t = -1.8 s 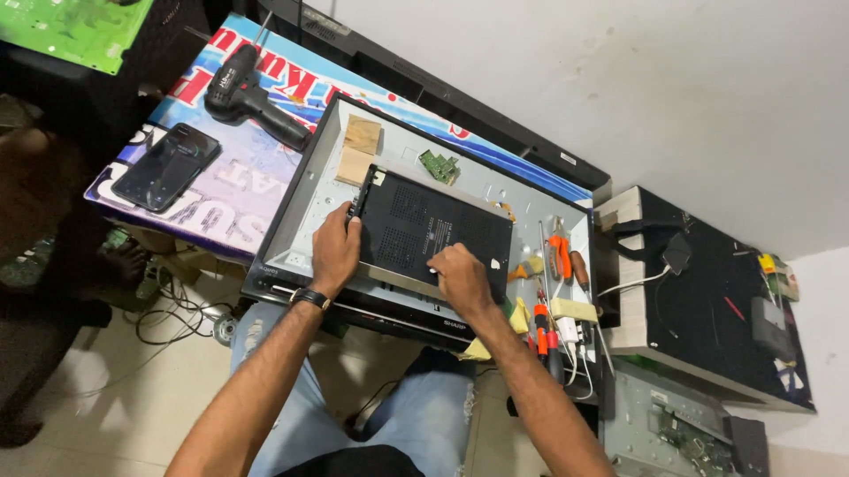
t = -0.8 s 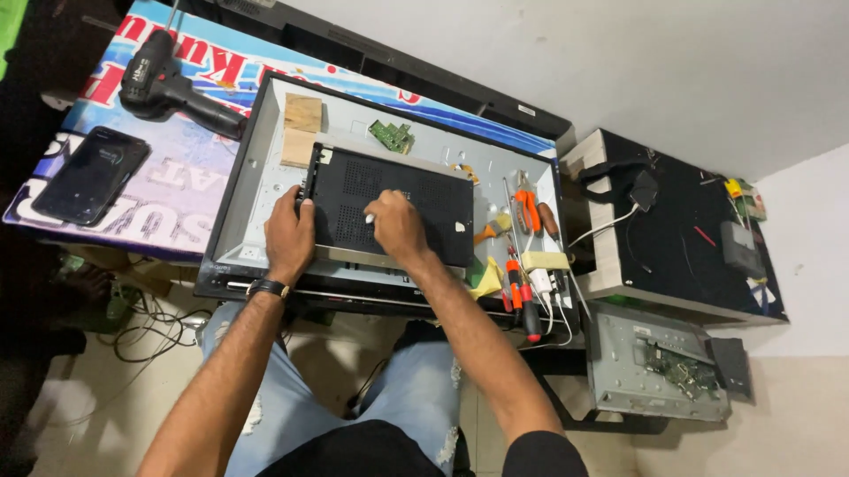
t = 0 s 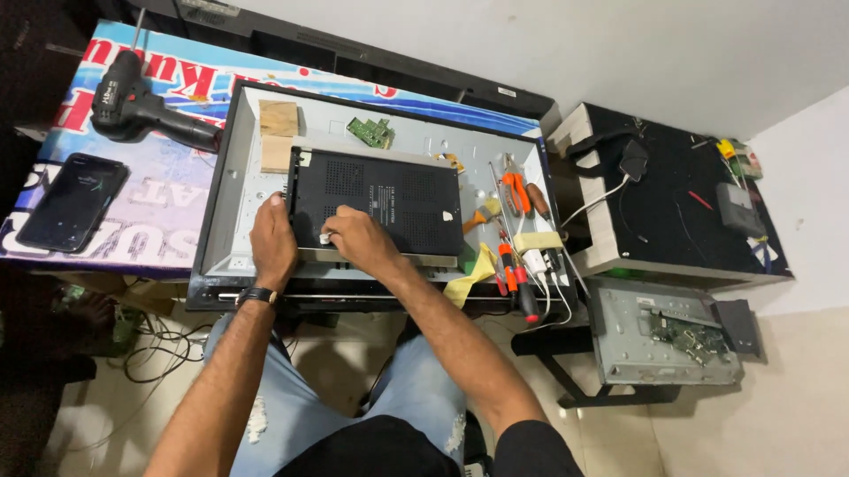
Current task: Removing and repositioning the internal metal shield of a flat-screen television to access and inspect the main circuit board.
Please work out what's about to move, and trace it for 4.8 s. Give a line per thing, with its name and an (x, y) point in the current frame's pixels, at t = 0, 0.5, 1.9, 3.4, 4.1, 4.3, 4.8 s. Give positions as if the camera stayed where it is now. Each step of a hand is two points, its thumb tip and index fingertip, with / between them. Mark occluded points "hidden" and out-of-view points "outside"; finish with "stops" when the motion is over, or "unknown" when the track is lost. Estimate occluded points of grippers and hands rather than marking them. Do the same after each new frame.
crumpled white tissue: (325, 238) (422, 248) (304, 213) (310, 246) (412, 248) (435, 247) (313, 247)
left hand: (275, 198)/(282, 195) (274, 198)/(281, 196) (249, 196)/(276, 195) (256, 197)/(279, 195) (257, 197)/(280, 197) (261, 197)/(280, 197) (268, 197)/(282, 198)
right hand: (332, 238)/(325, 237) (428, 251)/(421, 250) (316, 218)/(309, 222) (324, 242)/(319, 249) (422, 246)/(417, 253) (441, 247)/(433, 249) (319, 237)/(313, 243)

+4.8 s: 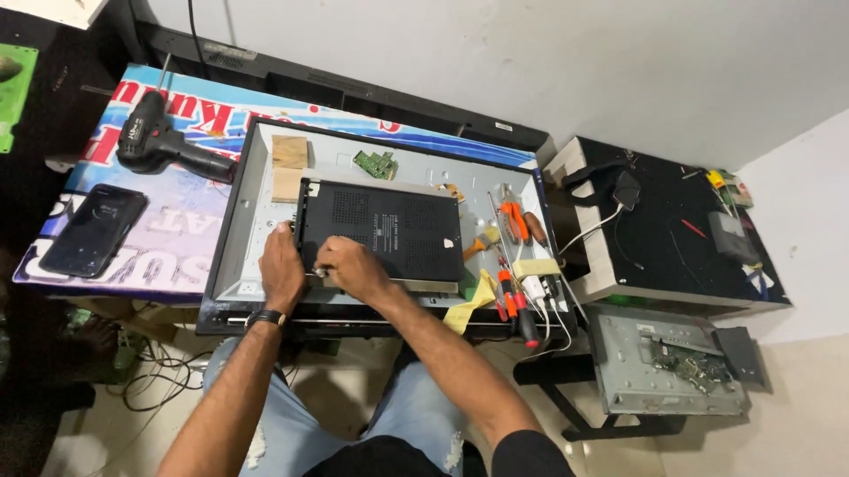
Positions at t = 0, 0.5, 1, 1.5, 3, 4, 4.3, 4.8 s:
crumpled white tissue: (321, 272) (480, 231) (457, 217) (385, 194) (360, 222) (356, 222) (360, 227) (366, 210)
right hand: (327, 262)/(321, 268) (477, 239)/(481, 219) (461, 220)/(465, 214) (382, 195)/(386, 188) (364, 225)/(359, 221) (360, 223)/(354, 221) (363, 229)/(358, 226) (367, 211)/(363, 206)

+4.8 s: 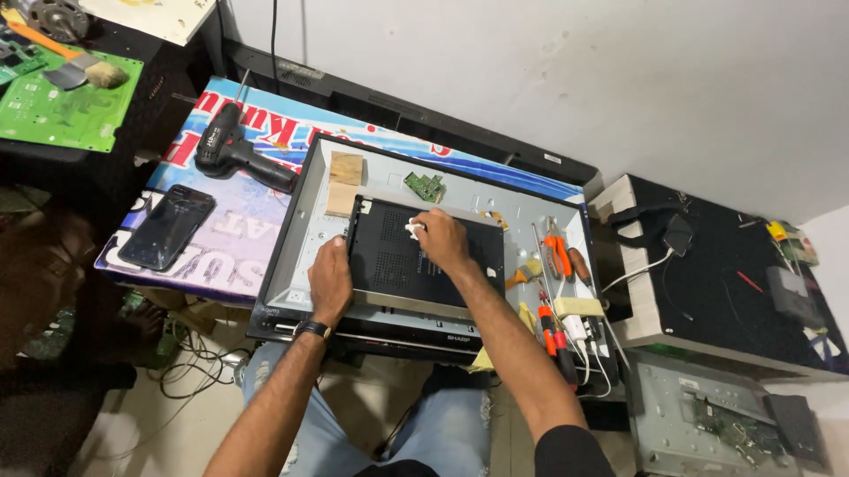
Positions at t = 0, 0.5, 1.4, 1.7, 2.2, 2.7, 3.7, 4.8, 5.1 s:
crumpled white tissue: (414, 229) (391, 214) (355, 212) (346, 259) (369, 286) (500, 299) (507, 297) hidden hidden
left hand: (338, 240)/(346, 243) (336, 240)/(345, 240) (319, 237)/(340, 235) (312, 237)/(337, 235) (312, 236)/(336, 235) (323, 239)/(340, 239) (338, 241)/(344, 241) (345, 248)/(345, 236) (344, 248)/(344, 237)
right hand: (415, 231)/(412, 225) (395, 214)/(391, 212) (353, 211)/(350, 207) (348, 265)/(345, 261) (377, 296)/(372, 295) (504, 306)/(499, 299) (498, 276)/(500, 279) (494, 251)/(492, 265) (501, 245)/(499, 263)

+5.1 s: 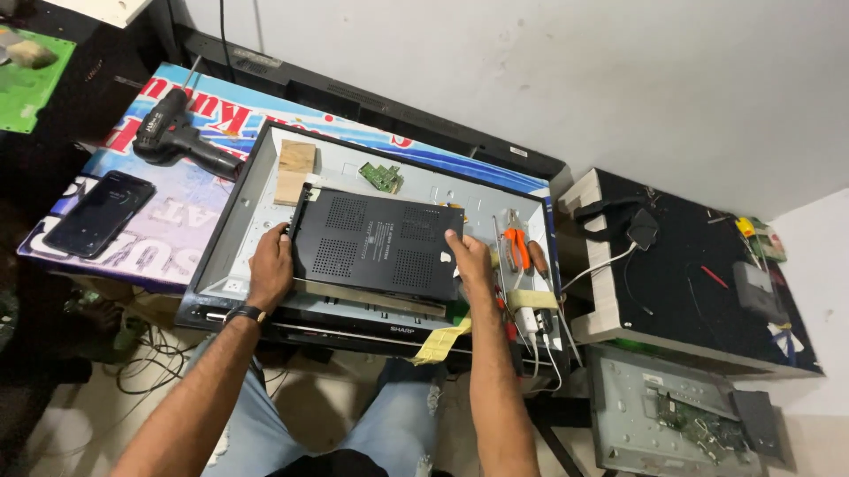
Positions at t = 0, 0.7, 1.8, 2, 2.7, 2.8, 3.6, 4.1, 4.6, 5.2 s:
black perforated metal cover plate: (377, 242) (386, 255) (336, 319) (339, 319) (337, 317) (335, 317) (337, 318) (343, 317) (341, 318) (334, 319)
left hand: (284, 235)/(287, 224) (241, 235)/(265, 224) (254, 315)/(266, 313) (257, 315)/(270, 313) (253, 316)/(267, 316) (252, 316)/(266, 317) (252, 318)/(268, 315) (250, 322)/(263, 318) (249, 316)/(267, 314) (215, 321)/(263, 313)
right hand: (450, 236)/(450, 254) (472, 243)/(476, 241) (330, 344)/(346, 313) (286, 377)/(304, 331) (295, 370)/(317, 324) (334, 345)/(356, 307) (352, 272)/(388, 254) (261, 321)/(284, 277) (290, 282)/(323, 252) (336, 380)/(348, 334)

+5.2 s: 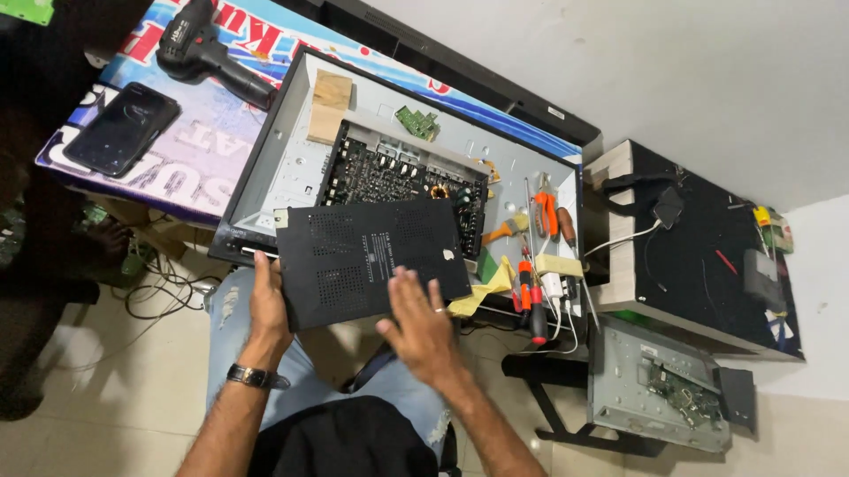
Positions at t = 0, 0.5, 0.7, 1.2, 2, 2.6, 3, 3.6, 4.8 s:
crumpled white tissue: hidden hidden hidden hidden hidden (408, 304) (398, 294) (380, 294) (395, 286)
left hand: (255, 252)/(301, 249) (260, 251)/(297, 253) (277, 254)/(298, 258) (246, 259)/(299, 248) (274, 247)/(288, 259) (283, 243)/(279, 302) (290, 275)/(272, 294) (378, 303)/(378, 291) (378, 276)/(376, 278)
right hand: (377, 321)/(390, 278) (285, 351)/(311, 295) (367, 311)/(390, 271) (283, 346)/(307, 291) (353, 361)/(337, 337) (402, 315)/(406, 291) (405, 301)/(396, 295) (385, 301)/(385, 308) (411, 288)/(407, 291)

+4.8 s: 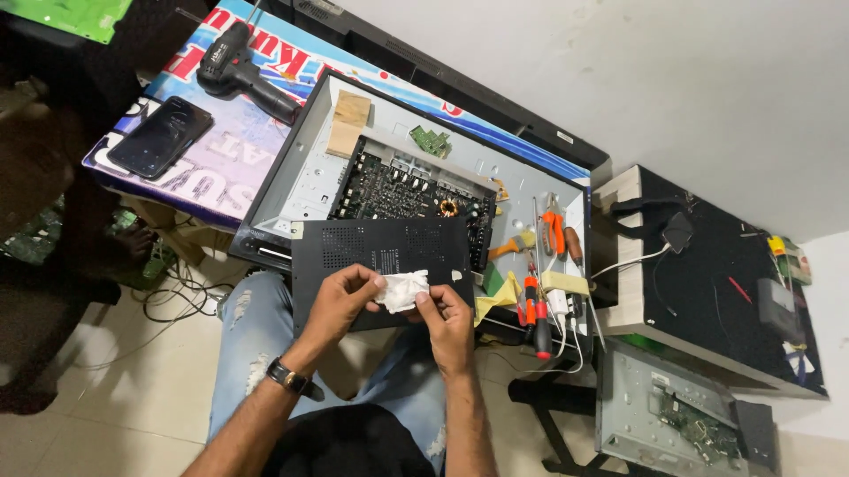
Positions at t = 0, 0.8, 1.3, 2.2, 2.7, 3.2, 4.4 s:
crumpled white tissue: (402, 290) (412, 300) (405, 310) (407, 300) (435, 283) (493, 179) (497, 181)
left hand: (386, 279)/(384, 282) (386, 280)/(387, 260) (401, 310)/(408, 303) (390, 287)/(404, 273) (410, 268)/(414, 262) (398, 258)/(404, 238) (399, 256)/(408, 237)
right hand: (418, 292)/(413, 295) (425, 301)/(422, 302) (408, 307)/(412, 287) (412, 299)/(417, 290) (444, 286)/(442, 276) (492, 180)/(496, 174) (499, 186)/(498, 184)

